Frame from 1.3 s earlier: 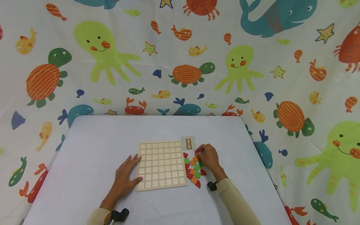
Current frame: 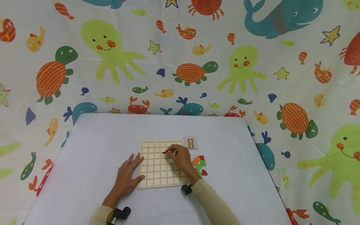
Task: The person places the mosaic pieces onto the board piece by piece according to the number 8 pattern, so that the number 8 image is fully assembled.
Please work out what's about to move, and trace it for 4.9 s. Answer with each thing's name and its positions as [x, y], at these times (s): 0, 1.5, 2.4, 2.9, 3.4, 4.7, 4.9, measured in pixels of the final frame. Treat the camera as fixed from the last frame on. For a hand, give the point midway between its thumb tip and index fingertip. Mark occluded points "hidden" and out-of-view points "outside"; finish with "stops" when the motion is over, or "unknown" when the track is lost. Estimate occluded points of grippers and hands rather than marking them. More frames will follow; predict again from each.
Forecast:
red quarter-circle tile: [165, 153] [157, 150] stops
orange square tile: [197, 159] [197, 159] [197, 159] [197, 160] [199, 159] [165, 149] [163, 149]
right hand: [163, 153] [156, 150] [194, 155] [195, 159] [195, 159] [162, 149] [160, 149]

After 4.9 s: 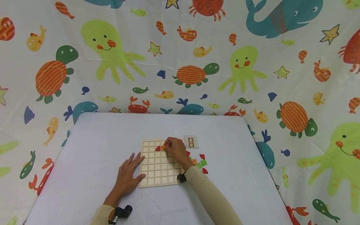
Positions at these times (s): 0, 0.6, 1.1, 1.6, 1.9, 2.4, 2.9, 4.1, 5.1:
red quarter-circle tile: [188, 153] [188, 153] [188, 153] [188, 153] [186, 151] [172, 147] stops
right hand: [161, 147] [167, 150] [183, 153] [185, 154] [182, 152] [167, 148] [165, 149] [190, 150] [186, 156]

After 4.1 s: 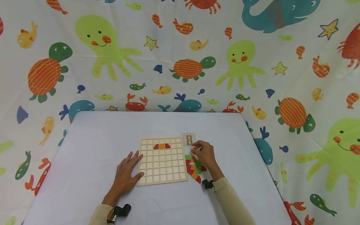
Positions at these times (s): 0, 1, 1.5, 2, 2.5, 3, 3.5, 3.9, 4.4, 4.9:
green square tile: [188, 157] [188, 154] [173, 151] [158, 152] stops
green square tile: [202, 160] [202, 160] [202, 160] [202, 160] [202, 160] [202, 160] [202, 160] [202, 160] [201, 160] [187, 154]
right hand: [188, 148] [185, 154] [170, 151] [155, 151] [152, 152] [159, 154] [181, 155] [199, 158] [200, 159] [184, 153]

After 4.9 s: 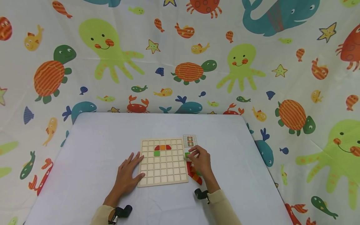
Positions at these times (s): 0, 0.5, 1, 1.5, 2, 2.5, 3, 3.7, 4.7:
green square tile: [188, 155] [170, 151] stops
red quarter-circle tile: [201, 155] [201, 155] [201, 155] [201, 155] [201, 155] [200, 155] [190, 152] [160, 156] [157, 158]
right hand: [185, 154] [168, 150] [166, 152] [171, 154] [194, 151] [197, 155] [187, 152] [157, 157] [154, 160]

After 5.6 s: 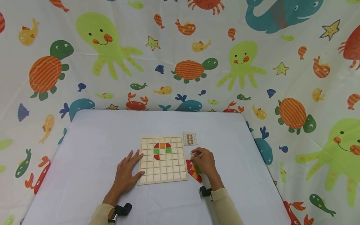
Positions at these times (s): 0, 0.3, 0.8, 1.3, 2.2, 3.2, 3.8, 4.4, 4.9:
orange square tile: [193, 159] [193, 158] [192, 155] [173, 153] [162, 157] stops
red quarter-circle tile: [188, 162] [188, 162] [188, 162] [188, 162] [188, 162] [188, 162] [189, 162] [177, 156] [170, 155]
right hand: [188, 156] [190, 158] [188, 156] [169, 153] [160, 158] [183, 156] [186, 161] [173, 155] [167, 154]

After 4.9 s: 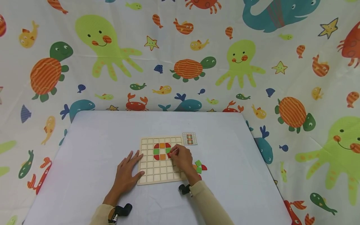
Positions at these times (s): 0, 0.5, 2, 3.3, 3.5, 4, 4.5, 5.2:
red quarter-circle tile: hidden hidden [190, 167] [159, 163] stops
right hand: [167, 154] [166, 156] [187, 168] [154, 162] [154, 163] [154, 163] [156, 164] [188, 166]

